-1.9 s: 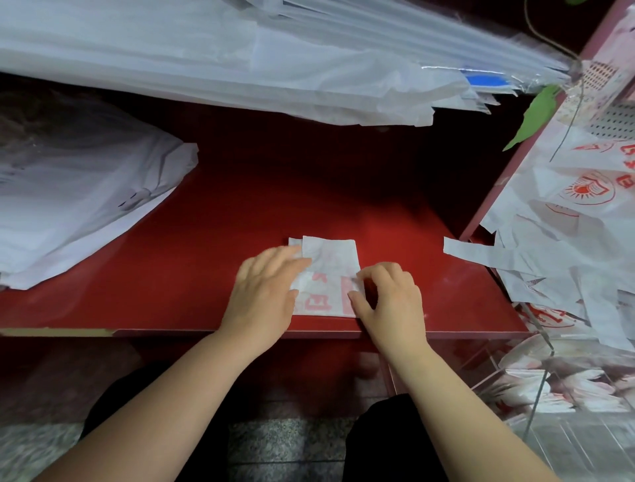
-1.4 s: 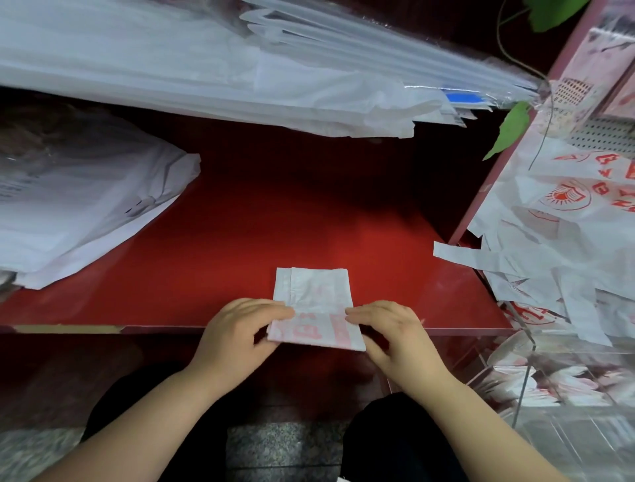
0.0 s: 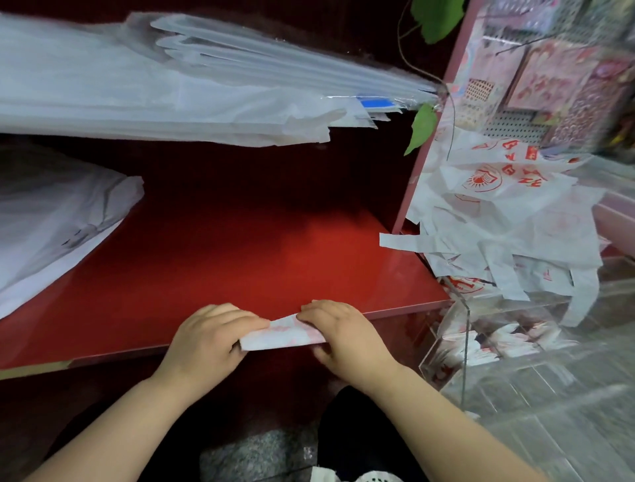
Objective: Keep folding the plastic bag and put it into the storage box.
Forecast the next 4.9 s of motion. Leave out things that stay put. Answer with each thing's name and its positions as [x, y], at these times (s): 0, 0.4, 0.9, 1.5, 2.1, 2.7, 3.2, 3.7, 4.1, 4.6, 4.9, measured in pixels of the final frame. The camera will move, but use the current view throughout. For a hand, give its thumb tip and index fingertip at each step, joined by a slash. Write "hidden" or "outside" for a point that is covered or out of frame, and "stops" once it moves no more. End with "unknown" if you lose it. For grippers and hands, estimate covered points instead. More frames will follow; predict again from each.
white plastic bag with red print: [283, 334] [376, 306] [434, 265] [423, 258] [427, 258] [480, 264] [483, 280] [486, 284] [476, 293] [476, 287] [476, 287]
left hand: [247, 342]/[267, 330] [360, 303]/[354, 307] [429, 258]/[416, 269] [409, 255]/[412, 262] [413, 256]/[412, 266] [470, 254]/[458, 263] [475, 277]/[469, 283] [476, 282]/[481, 278] [475, 282]/[465, 283] [409, 277]/[395, 248] [410, 267]/[394, 245]
right hand: [315, 346]/[297, 330] [392, 321]/[405, 329] [493, 281]/[470, 272] [464, 281]/[455, 276] [475, 297]/[450, 285] [507, 304]/[480, 277] [510, 301]/[480, 283] [496, 284]/[486, 274] [491, 285]/[481, 284] [525, 223]/[516, 189] [536, 197]/[529, 190]

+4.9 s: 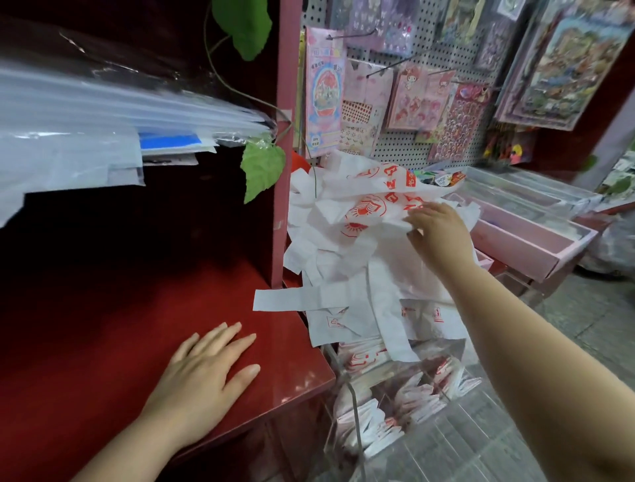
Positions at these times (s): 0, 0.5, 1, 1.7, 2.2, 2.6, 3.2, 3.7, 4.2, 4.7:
white plastic bag with red print: [385, 214] [337, 370] [216, 437] outside outside outside outside outside outside [41, 453]
left hand: [240, 381]/[261, 312] [148, 346]/[174, 342] [107, 402]/[100, 413] outside outside outside unknown
right hand: [415, 228]/[408, 220] [250, 372]/[240, 343] outside/[79, 464] [134, 403]/[163, 372] [145, 421]/[152, 427] [163, 426]/[146, 454] [210, 411]/[154, 434] [185, 386]/[201, 437] [151, 418]/[149, 414] [175, 304]/[186, 344]

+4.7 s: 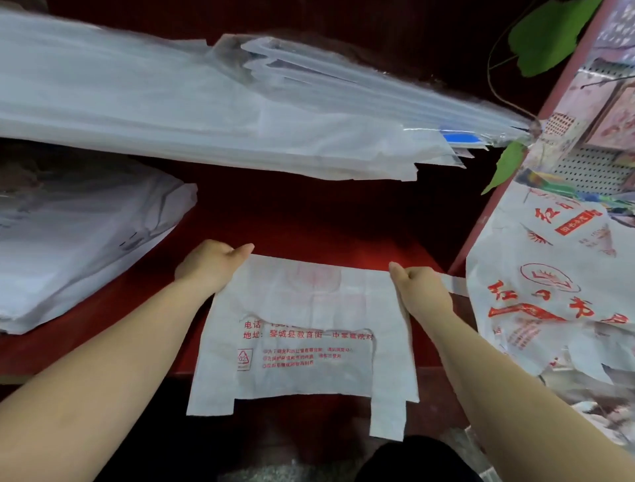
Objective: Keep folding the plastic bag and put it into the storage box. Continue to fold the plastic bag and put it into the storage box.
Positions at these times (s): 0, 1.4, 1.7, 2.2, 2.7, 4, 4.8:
white plastic bag with red print: [310, 328] [299, 317] [297, 314] [297, 319] [298, 317] [300, 343] [306, 319]
left hand: [247, 242]/[226, 269] [309, 359]/[285, 380] [312, 384]/[318, 317] [271, 277]/[264, 251] [267, 278]/[263, 251] [206, 393]/[219, 357] [216, 293]/[209, 330]
right hand: [393, 261]/[406, 291] [309, 292]/[306, 266] [311, 285]/[309, 261] [309, 274]/[308, 256] [311, 268]/[319, 250] [381, 388]/[380, 343] [391, 312]/[397, 338]

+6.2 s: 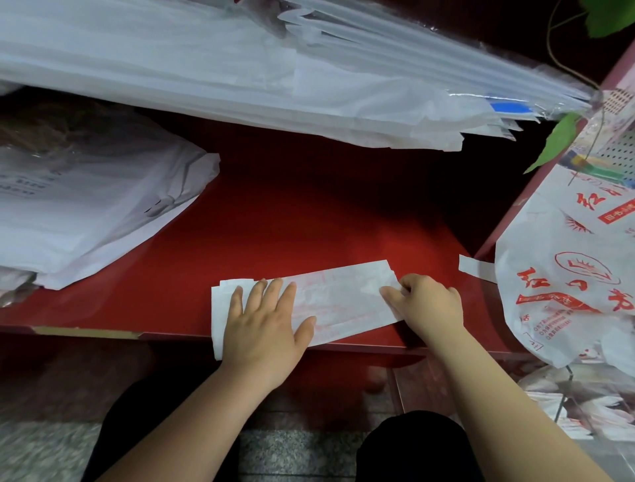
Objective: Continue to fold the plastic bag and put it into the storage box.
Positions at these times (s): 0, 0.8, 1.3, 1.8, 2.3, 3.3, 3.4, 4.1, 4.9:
white plastic bag with red print: [313, 306] [305, 309] [312, 305] [333, 291] [332, 291] [333, 292] [333, 298] [337, 293] [329, 328]
left hand: [316, 305]/[294, 266] [309, 363]/[281, 275] [266, 338]/[278, 334] [329, 351]/[331, 342] [322, 341]/[323, 331] [337, 360]/[327, 318] [308, 365]/[322, 320] [311, 289]/[298, 279] [286, 371]/[319, 331]
right hand: [391, 283]/[410, 298] [354, 291]/[350, 261] [357, 254]/[370, 225] [361, 369]/[343, 326] [372, 337]/[356, 326] [350, 332]/[354, 314] [347, 360]/[356, 320] [372, 311]/[371, 290] [364, 369]/[354, 329]

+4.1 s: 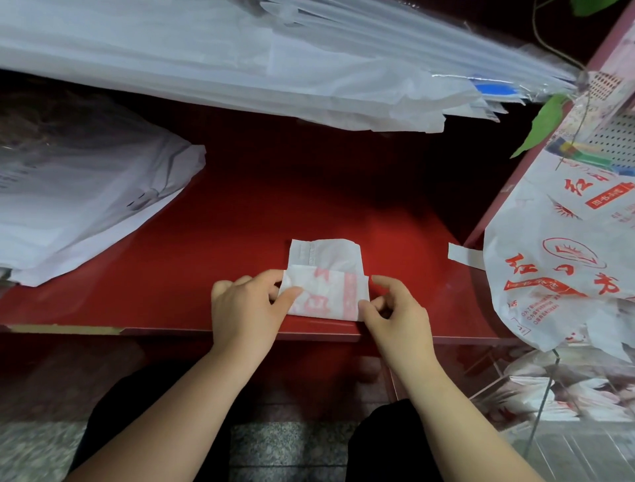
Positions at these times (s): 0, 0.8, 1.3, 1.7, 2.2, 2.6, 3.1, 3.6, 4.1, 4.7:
white plastic bag with red print: [324, 283] [316, 317] [308, 289] [318, 296] [326, 344] [443, 338] [538, 334] [542, 311] [529, 284] [599, 310]
white plastic bag with red print: [559, 273] [559, 273] [559, 273] [559, 273] [559, 273] [559, 273] [559, 273] [551, 255] [549, 232] [631, 267]
left hand: [298, 279]/[285, 270] [274, 363]/[307, 322] [286, 277]/[265, 237] [300, 294]/[306, 289] [300, 345]/[321, 327] [424, 337]/[438, 345] [538, 327]/[554, 338] [541, 299]/[558, 311] [526, 276]/[540, 294] [615, 301]/[614, 306]
right hand: [360, 301]/[359, 279] [352, 358]/[342, 319] [350, 285]/[347, 279] [342, 289]/[335, 285] [360, 359]/[340, 350] [483, 364]/[490, 374] outside [591, 295]/[588, 261] [586, 252]/[574, 234] outside

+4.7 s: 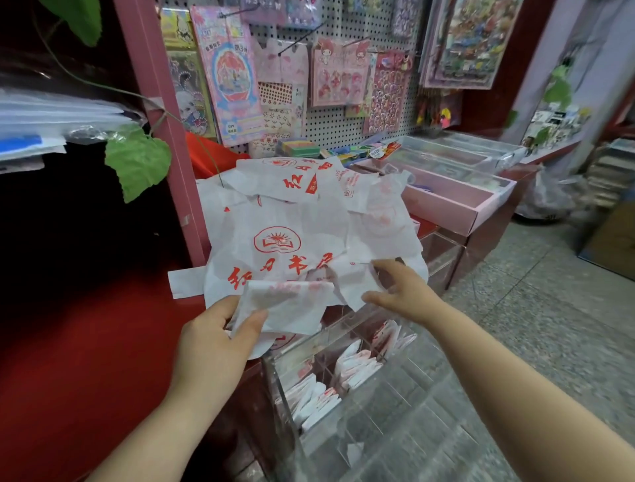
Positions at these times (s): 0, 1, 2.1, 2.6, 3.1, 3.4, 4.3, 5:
white plastic bag with red print: [285, 307] [335, 297] [345, 323] [343, 320] hidden hidden hidden hidden
white plastic bag with red print: [273, 260] [273, 260] [273, 260] [259, 286] [48, 364] outside outside outside
crumpled white plastic bag: [382, 227] [386, 219] [389, 227] [382, 219] [332, 271] [265, 298] outside outside
left hand: [271, 304]/[266, 312] [327, 306]/[337, 302] [343, 304]/[343, 291] [266, 322]/[250, 291] [68, 419]/[42, 373] outside outside outside
right hand: [358, 295]/[365, 261] [360, 244]/[351, 241] [358, 253]/[360, 252] [343, 241]/[357, 232] [293, 297]/[289, 292] [208, 354]/[210, 342] outside outside

